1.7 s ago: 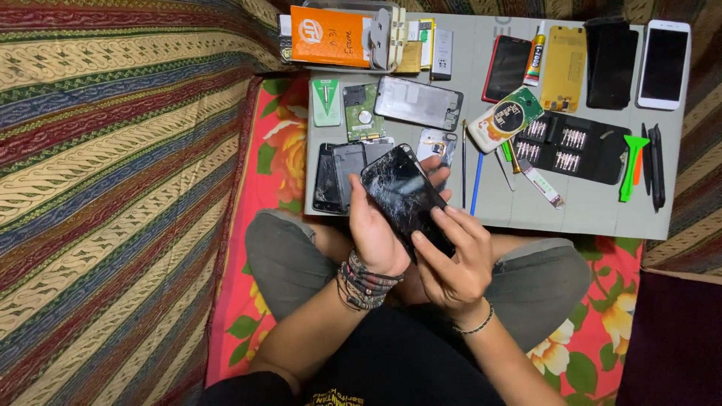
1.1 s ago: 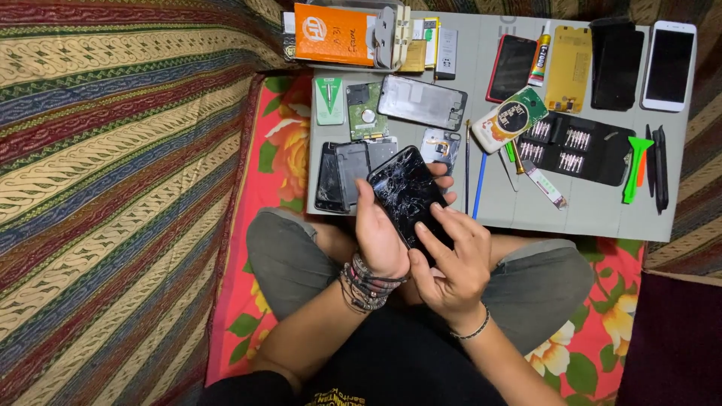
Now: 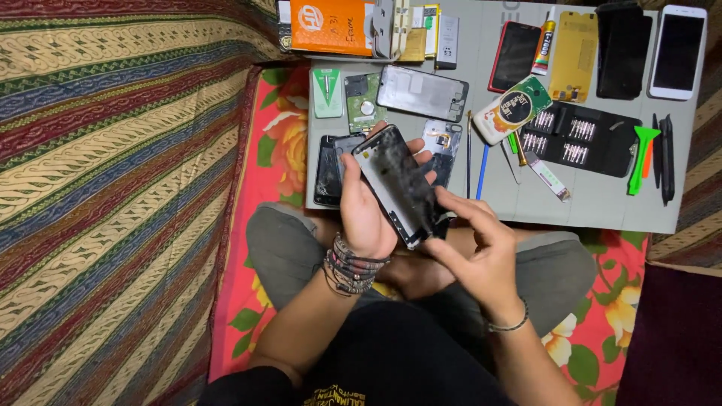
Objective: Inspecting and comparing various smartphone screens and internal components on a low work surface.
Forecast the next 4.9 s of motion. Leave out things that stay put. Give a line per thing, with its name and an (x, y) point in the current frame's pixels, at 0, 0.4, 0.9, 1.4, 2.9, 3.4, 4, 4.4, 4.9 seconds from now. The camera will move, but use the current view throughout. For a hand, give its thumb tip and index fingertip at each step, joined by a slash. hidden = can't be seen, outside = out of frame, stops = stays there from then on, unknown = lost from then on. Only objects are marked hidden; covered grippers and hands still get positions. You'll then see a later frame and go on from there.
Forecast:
phone chassis with silver inner plate: (389, 192) (404, 191) (405, 190) hidden (401, 191) (405, 198) (420, 202) stops
cracked black phone screen: (406, 183) (450, 172) (442, 176) (404, 189) (444, 188) (500, 186) (505, 181) (489, 180) (473, 199)
left hand: (338, 153)/(385, 124) (352, 152)/(396, 126) (353, 154)/(391, 130) (341, 154)/(401, 142) (336, 159)/(406, 136) (343, 150)/(422, 151) (371, 149)/(442, 154) (383, 149)/(450, 141) (388, 169)/(449, 132)
right hand: (420, 241)/(438, 198) (500, 214)/(462, 190) (477, 222)/(456, 200) (402, 257)/(434, 198) (488, 248)/(462, 199) (554, 242)/(505, 190) (560, 238)/(512, 190) (537, 247)/(499, 185) (530, 232)/(494, 193)

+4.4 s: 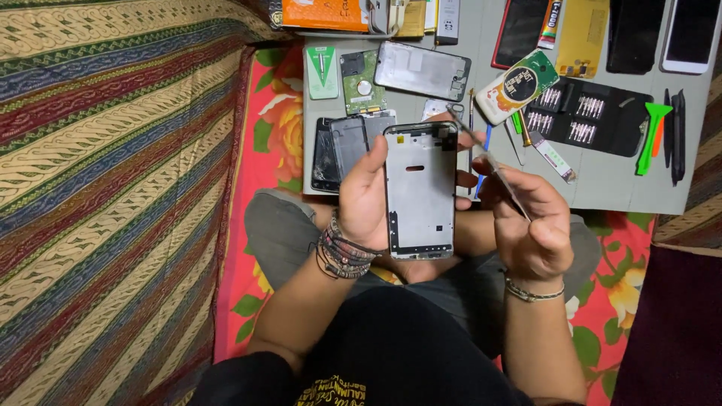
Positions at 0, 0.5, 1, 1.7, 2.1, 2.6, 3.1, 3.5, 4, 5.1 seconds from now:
phone chassis with silver inner plate: (421, 192) (415, 189) (409, 180) (398, 195) (406, 173) (392, 168) (397, 183) (400, 193) (407, 195) (407, 194)
cracked black phone screen: (490, 165) (473, 185) (463, 165) (435, 171) (497, 150) (519, 145) (493, 175) (472, 178) (479, 154) (510, 201)
left hand: (379, 133)/(449, 124) (384, 154)/(448, 113) (371, 144)/(432, 113) (354, 139)/(392, 112) (339, 126)/(416, 97) (323, 126)/(394, 91) (345, 128)/(416, 110) (397, 170)/(407, 136) (401, 163)/(405, 142) (354, 141)/(405, 112)
right hand: (539, 234)/(500, 170) (532, 219)/(495, 178) (506, 209)/(477, 169) (426, 218)/(557, 178) (489, 215)/(614, 180) (524, 207)/(610, 165) (481, 231)/(607, 220) (467, 229)/(572, 213) (507, 189)/(506, 175) (498, 174)/(484, 164)

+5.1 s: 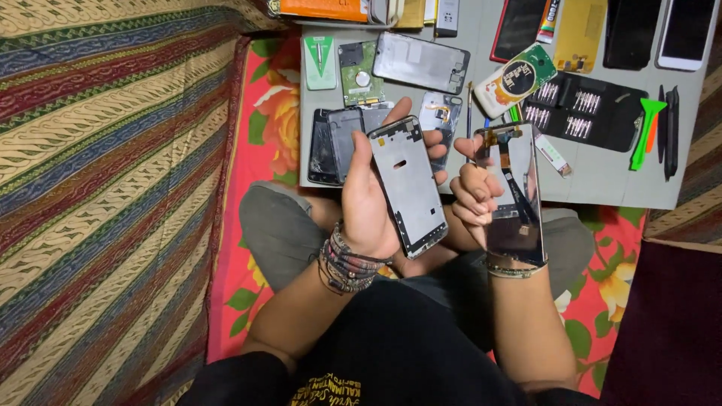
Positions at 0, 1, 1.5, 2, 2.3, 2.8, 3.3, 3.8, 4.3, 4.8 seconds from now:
phone chassis with silver inner plate: (407, 186) (410, 198) (422, 200) hidden hidden hidden hidden hidden hidden (404, 150)
cracked black phone screen: (511, 194) (437, 198) (430, 198) (416, 198) (388, 180) (398, 183) (392, 177) (458, 175) (437, 193) (411, 150)
left hand: (353, 131)/(406, 103) (375, 148)/(422, 117) (383, 153)/(427, 122) (377, 159)/(408, 128) (317, 158)/(363, 113) (329, 163)/(369, 114) (311, 171)/(342, 113) (342, 157)/(411, 162) (405, 191)/(449, 190) (406, 191)/(405, 156)
right hand: (499, 167)/(485, 157) (465, 156)/(463, 138) (454, 153)/(450, 141) (428, 163)/(428, 153) (390, 235)/(418, 182) (405, 230)/(427, 195) (417, 231)/(460, 167) (516, 178)/(536, 120) (476, 165)/(489, 120) (400, 215)/(415, 168)

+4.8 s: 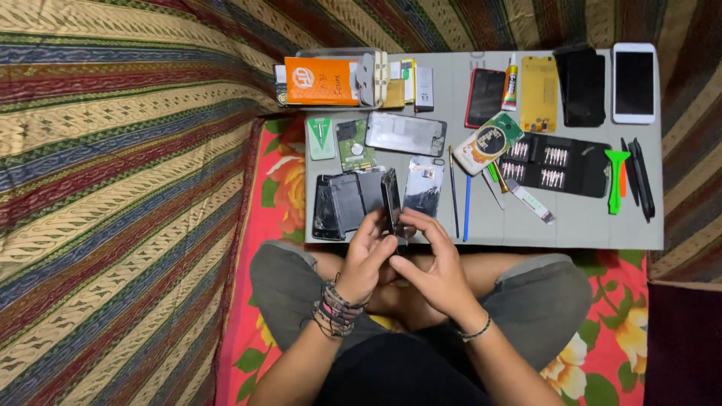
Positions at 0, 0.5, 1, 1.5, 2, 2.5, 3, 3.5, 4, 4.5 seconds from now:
phone chassis with silver inner plate: (389, 203) (402, 206) (370, 206) (372, 216) (373, 223) (370, 226) (375, 231) (380, 234) stops
cracked black phone screen: (394, 203) (421, 212) (426, 209) (435, 223) (452, 219) (448, 219) (450, 230) stops
left hand: (393, 239)/(391, 208) (413, 243)/(395, 205) (349, 216)/(369, 193) (342, 221)/(378, 203) (338, 224)/(389, 206) (336, 230)/(380, 207) (343, 238)/(382, 214) (347, 245)/(386, 210) (351, 243)/(378, 211) (349, 244)/(379, 214)
right hand: (388, 260)/(399, 218) (412, 247)/(409, 217) (445, 236)/(426, 205) (461, 236)/(436, 214) (491, 225)/(453, 205) (484, 232)/(440, 205) (486, 243)/(436, 212) (485, 248)/(449, 209) (500, 239)/(446, 211) (502, 238)/(440, 214)

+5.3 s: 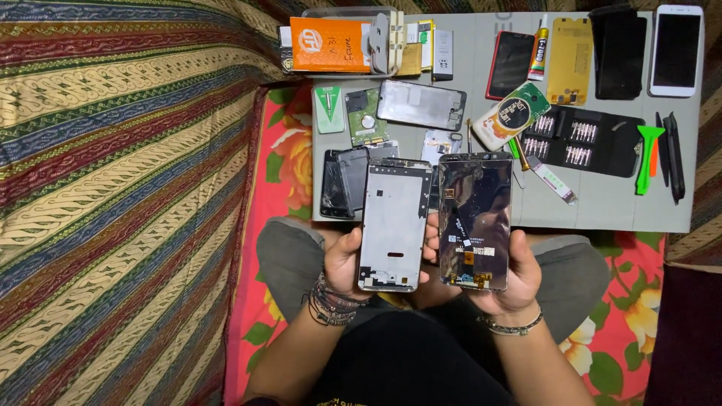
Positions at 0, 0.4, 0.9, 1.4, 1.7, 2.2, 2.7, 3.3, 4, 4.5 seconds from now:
phone chassis with silver inner plate: (395, 226) (394, 223) (409, 215) (412, 222) (407, 223) hidden hidden hidden hidden (386, 213)
cracked black phone screen: (474, 222) (472, 220) (427, 225) (417, 222) (410, 223) (374, 213) (362, 201) (363, 203) (368, 203) (394, 211)
black phone back cover: (438, 151) (438, 151) (438, 151) (438, 151) (438, 151) (438, 151) (446, 177) (480, 168) (468, 177) (501, 198)
left hand: (354, 229)/(405, 206) (357, 221)/(407, 202) (417, 246)/(401, 205) (422, 245)/(408, 214) (415, 240)/(403, 214) (356, 220)/(379, 202) (339, 211)/(371, 191) (339, 211)/(375, 191) (349, 214)/(378, 191) (393, 231)/(379, 178)
right hand: (530, 232)/(458, 206) (525, 225)/(455, 202) (421, 240)/(430, 198) (416, 241)/(417, 210) (413, 245)/(411, 214) (424, 225)/(421, 207) (435, 216)/(430, 206) (515, 193)/(514, 189) (486, 219)/(504, 202) (487, 232)/(481, 219)

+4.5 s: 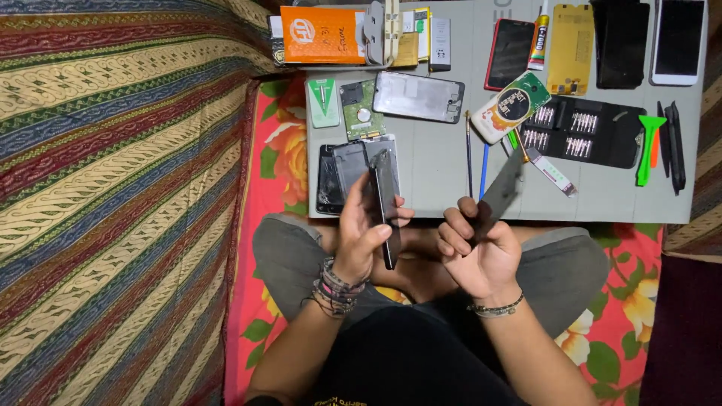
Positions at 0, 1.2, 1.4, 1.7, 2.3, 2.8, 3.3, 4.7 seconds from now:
phone chassis with silver inner plate: (381, 210) (423, 219) (420, 215) (395, 212) (386, 218) hidden hidden hidden
black phone back cover: (498, 197) (483, 186) (475, 184) (426, 195) (408, 198) (393, 203) (396, 203) (414, 221)
left hand: (388, 229)/(374, 174) (434, 230)/(414, 185) (410, 217)/(412, 189) (396, 210)/(391, 183) (375, 207)/(374, 173) (365, 201)/(374, 173) (370, 204)/(381, 179) (386, 213)/(400, 187)
right hand: (484, 228)/(477, 215) (481, 219)/(477, 227) (475, 216)/(460, 202) (447, 226)/(440, 211) (411, 236)/(438, 195) (385, 260)/(412, 199) (386, 253)/(415, 200) (391, 236)/(404, 181)

